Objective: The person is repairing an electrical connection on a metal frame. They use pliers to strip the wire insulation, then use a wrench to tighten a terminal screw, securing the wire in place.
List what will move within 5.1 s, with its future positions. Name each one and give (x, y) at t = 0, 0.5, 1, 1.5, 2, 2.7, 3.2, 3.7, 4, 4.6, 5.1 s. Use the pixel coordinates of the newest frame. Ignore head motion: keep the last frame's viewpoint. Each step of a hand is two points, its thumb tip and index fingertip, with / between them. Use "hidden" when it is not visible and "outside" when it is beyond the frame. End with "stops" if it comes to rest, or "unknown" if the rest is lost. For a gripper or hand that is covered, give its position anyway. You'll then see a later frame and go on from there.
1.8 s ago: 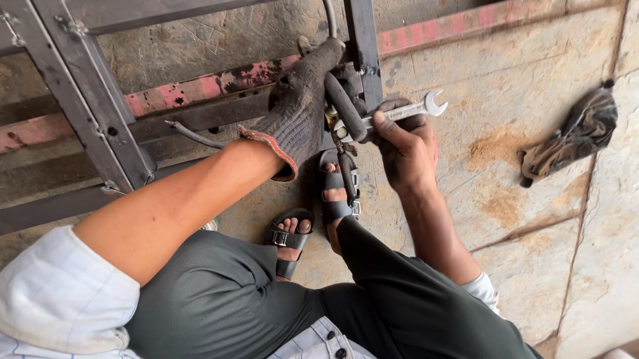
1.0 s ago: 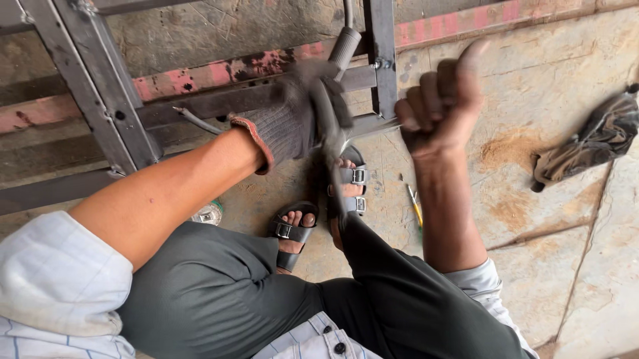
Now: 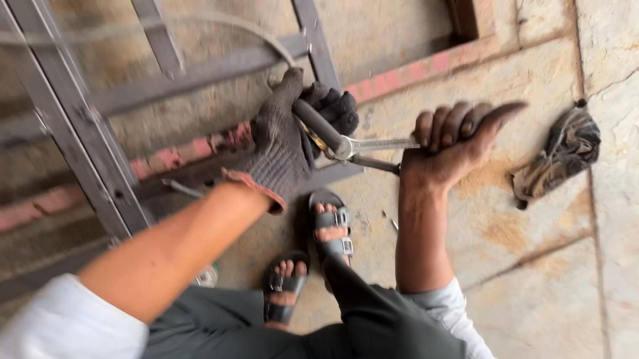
silver open-ended wrench: (397, 144) (425, 169) (421, 173) (449, 169) (425, 164) (442, 182) (378, 191) stops
brass electrode holder clamp with black lever: (318, 130) (357, 161) (361, 174) (341, 161) (347, 162) (354, 177) (348, 155) (347, 156) (369, 150) stops
short grey cable offcut: (374, 164) (398, 187) (408, 192) (373, 143) (372, 132) (397, 160) (367, 128) (364, 163) (390, 164) hidden hidden
left hand: (296, 66)/(317, 88) (342, 106)/(354, 124) (377, 129)/(384, 155) (335, 111)/(346, 117) (316, 125)/(338, 124) (353, 126)/(361, 139) (328, 97)/(343, 105) (338, 105)/(347, 110) (375, 99)/(374, 127) (389, 95)/(392, 135) (386, 122)/(381, 133)
right hand: (528, 121)/(472, 142) (542, 155)/(490, 166) (519, 118)/(479, 144) (602, 131)/(534, 149) (563, 158)/(502, 171) (575, 103)/(521, 137) (357, 160)/(371, 150) (362, 178)/(368, 172) (383, 179)/(379, 170) (391, 185)/(385, 174) (379, 171)/(375, 176)

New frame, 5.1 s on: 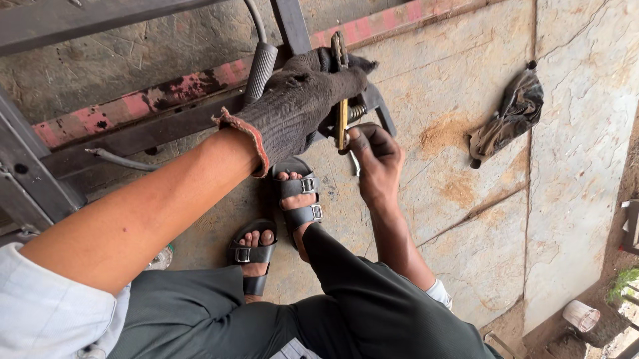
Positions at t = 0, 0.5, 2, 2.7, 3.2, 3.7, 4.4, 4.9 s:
brass electrode holder clamp with black lever: (346, 105) (342, 109) (287, 106) (288, 96) (306, 98) (320, 109) (338, 106) (339, 125)
short grey cable offcut: hidden hidden hidden (302, 163) (358, 90) (365, 101) (374, 92) (392, 91)
left hand: (369, 74)/(361, 89) (367, 78)/(346, 107) (346, 30)/(318, 57) outside/(307, 30) (304, 56)/(299, 70) (310, 70)/(294, 87) (314, 128)/(318, 118) (325, 148)/(300, 150)
right hand: (352, 133)/(346, 138) (342, 142)/(347, 133) (315, 141)/(318, 142) (298, 139)/(297, 126) (339, 118)/(334, 96) (333, 113)/(331, 103) (376, 84)/(354, 82) (354, 84)/(357, 86)

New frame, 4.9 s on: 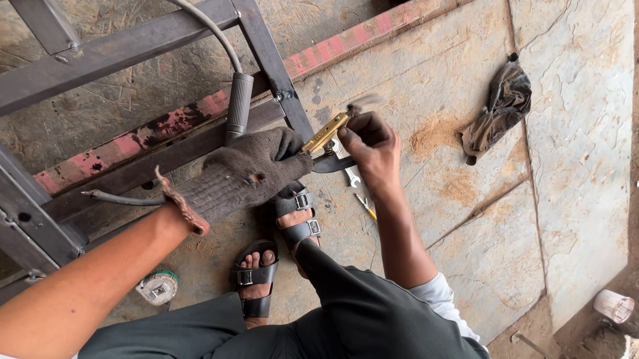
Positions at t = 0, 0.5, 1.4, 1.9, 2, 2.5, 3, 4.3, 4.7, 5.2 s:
brass electrode holder clamp with black lever: (319, 141) (320, 142) (298, 163) (296, 166) (297, 166) (297, 166) (296, 169) (301, 178) (301, 180) (310, 173)
short grey cable offcut: (361, 104) (338, 114) (336, 110) (329, 124) (329, 125) (337, 125) (356, 152) (327, 206) (325, 210) (334, 209)
left hand: (309, 164)/(285, 169) (310, 164)/(292, 170) (296, 137)/(295, 161) (299, 136)/(306, 151) (300, 137)/(309, 152) (303, 153)/(307, 153) (302, 140)/(305, 158) (315, 155)/(314, 172) (316, 159)/(313, 170) (321, 180)/(313, 180)
right hand: (324, 102)/(328, 103) (328, 98)/(321, 100) (288, 122)/(301, 111) (294, 121)/(287, 127) (297, 118)/(287, 128) (292, 144)/(299, 139) (305, 147)/(306, 141) (322, 164)/(320, 161) (326, 173)/(320, 171) (331, 177)/(335, 170)

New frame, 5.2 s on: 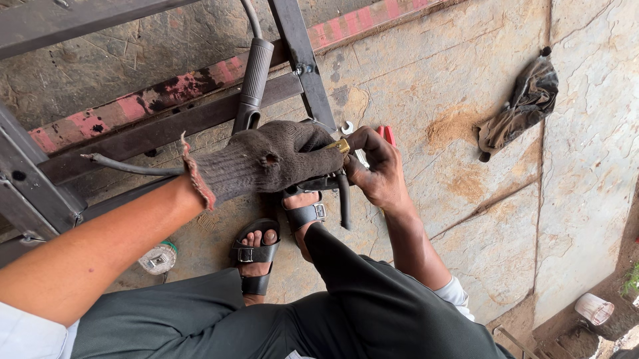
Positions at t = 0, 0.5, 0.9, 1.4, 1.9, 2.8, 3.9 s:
brass electrode holder clamp with black lever: (326, 157) (325, 158) (323, 161) (313, 144) (319, 146) (311, 153) (333, 159)
short grey cable offcut: (344, 196) (348, 196) (342, 198) (333, 168) (359, 171) (353, 164) (372, 144)
left hand: (338, 166)/(327, 164) (334, 184)/(342, 164) (319, 193)/(320, 145) (328, 164)/(313, 136) (339, 161)/(319, 157) (326, 172)/(300, 151) (356, 179)/(341, 190)
right hand: (345, 163)/(350, 156) (342, 162)/(352, 153) (343, 163)/(338, 156) (329, 175)/(329, 162) (364, 151)/(349, 172) (352, 168)/(357, 171) (370, 142)/(378, 149)

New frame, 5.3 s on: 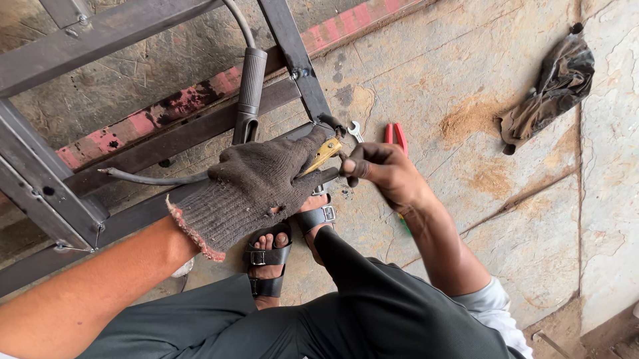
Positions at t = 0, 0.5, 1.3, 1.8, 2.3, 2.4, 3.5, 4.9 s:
brass electrode holder clamp with black lever: (318, 160) (331, 148) (310, 172) (299, 209) (318, 173) (319, 171) (319, 183) (262, 94)
short grey cable offcut: (332, 124) (336, 112) (330, 178) (349, 229) (339, 197) (334, 194) (336, 204) (340, 247)
left hand: (333, 185)/(321, 133) (323, 199)/(318, 139) (311, 194)/(300, 196) (301, 207)/(300, 219) (307, 201)/(302, 186) (306, 204)/(298, 193) (312, 191)/(313, 201) (274, 176)/(293, 164)
right hand: (343, 166)/(346, 167) (363, 148)/(338, 159) (333, 177)/(330, 156) (331, 195)/(324, 190) (332, 178)/(329, 200) (327, 181)/(323, 194) (348, 178)/(348, 169) (363, 216)/(353, 202)

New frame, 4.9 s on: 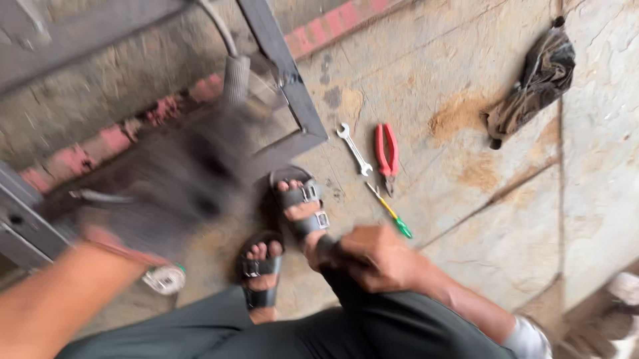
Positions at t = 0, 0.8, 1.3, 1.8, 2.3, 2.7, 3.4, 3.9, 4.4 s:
brass electrode holder clamp with black lever: (250, 112) (293, 192) (288, 198) (295, 192) (290, 190) (292, 192) (186, 245) (179, 254) hidden
short grey cable offcut: (334, 253) (422, 98) stops
long grey welding cable with ribbed handle sleeve: (236, 85) (236, 85) (236, 85) (236, 85) (236, 85) (236, 85) (236, 85) (229, 105) (246, 111)
left hand: (267, 197)/(286, 182) (296, 225)/(307, 191) (289, 223)/(294, 201) (299, 220)/(303, 180) (293, 218)/(297, 173) (293, 210)/(293, 182) (193, 258)/(194, 239) (135, 201)/(154, 185) (329, 200)/(337, 211)
right hand: (358, 223)/(347, 210) (351, 195)/(344, 165) (323, 178)/(320, 172) (322, 179)/(323, 171) (317, 179)/(314, 174) (319, 184)/(316, 169) (231, 193)/(209, 175) (167, 205)/(181, 184) (364, 192)/(361, 164)

